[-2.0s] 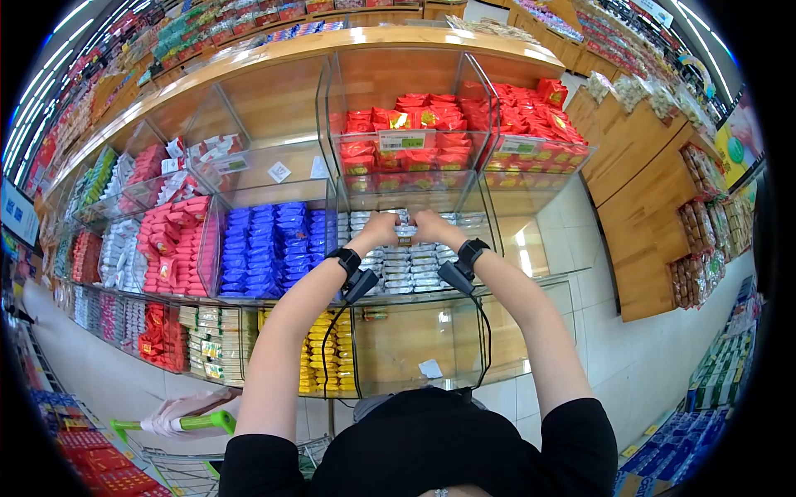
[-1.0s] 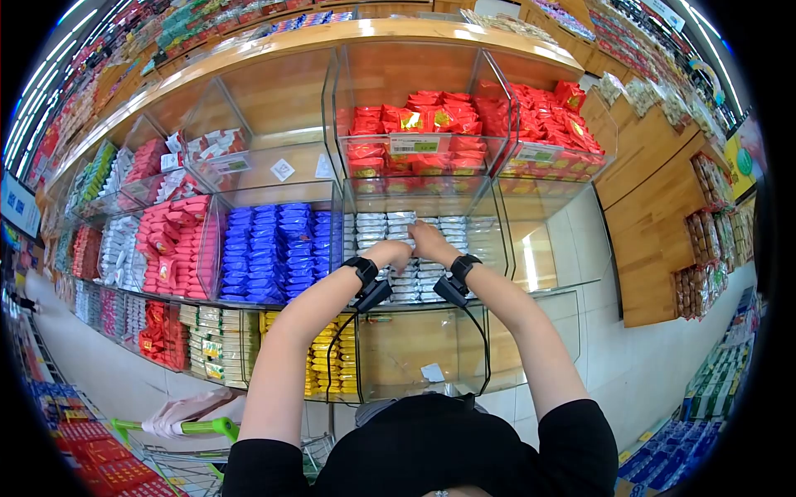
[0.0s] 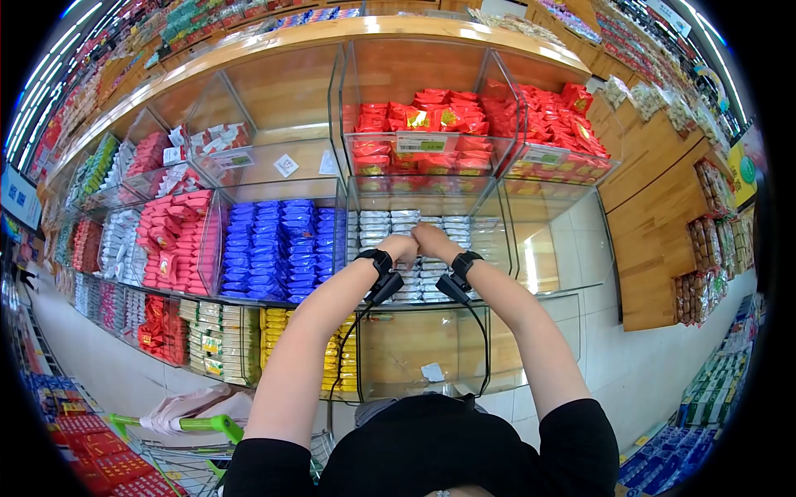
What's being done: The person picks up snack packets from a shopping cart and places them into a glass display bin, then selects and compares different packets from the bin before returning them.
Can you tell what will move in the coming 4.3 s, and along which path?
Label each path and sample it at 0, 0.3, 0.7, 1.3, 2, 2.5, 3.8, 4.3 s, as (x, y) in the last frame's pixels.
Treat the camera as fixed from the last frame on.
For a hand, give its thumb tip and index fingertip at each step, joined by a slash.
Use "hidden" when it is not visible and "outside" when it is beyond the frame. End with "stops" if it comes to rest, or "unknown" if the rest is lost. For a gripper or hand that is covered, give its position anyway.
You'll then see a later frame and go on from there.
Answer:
left hand: (407, 268)/(407, 256) (410, 265)/(406, 256) (421, 240)/(420, 220) (396, 401)/(405, 386) (404, 462)/(410, 455) outside/(382, 493) outside outside
right hand: (414, 249)/(415, 238) (414, 253)/(411, 236) (436, 230)/(433, 218) (470, 396)/(467, 385) (456, 460)/(448, 454) outside outside outside

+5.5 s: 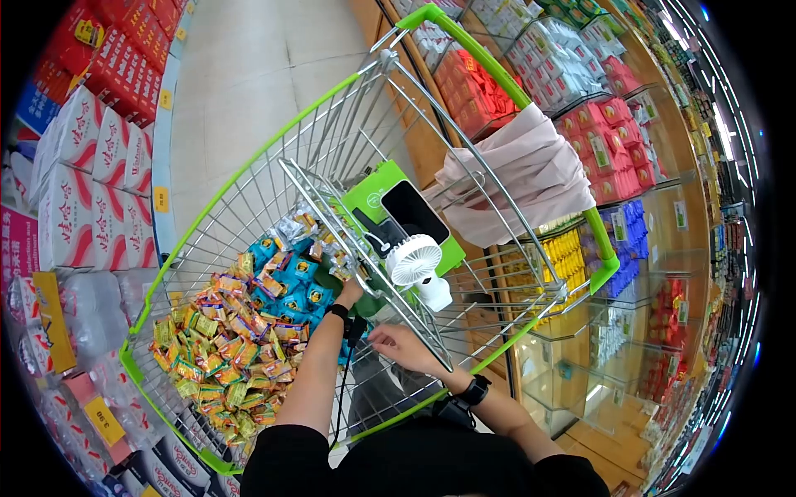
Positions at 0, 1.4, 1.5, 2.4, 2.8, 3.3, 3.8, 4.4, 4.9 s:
white and yellow snack packet: hidden (369, 349) (371, 343) (371, 356) (369, 367) (364, 377) (380, 431) (591, 439) (614, 436)
white and yellow snack packet: hidden hidden hidden hidden hidden (336, 303) (298, 324) (390, 417) (438, 438)
left hand: (361, 280)/(361, 279) (366, 332)/(366, 343) (368, 313)/(378, 320) (360, 272)/(358, 272) (365, 296)/(363, 294) (336, 307)/(334, 300) (301, 329)/(302, 311) (397, 440)/(373, 392) (449, 455)/(419, 421)
right hand: (376, 342)/(372, 335) (379, 357)/(378, 333) (378, 359)/(380, 338) (384, 364)/(382, 347) (382, 377)/(379, 362) (380, 389)/(373, 372) (397, 430)/(390, 414) (590, 449)/(597, 426) (612, 445)/(619, 426)

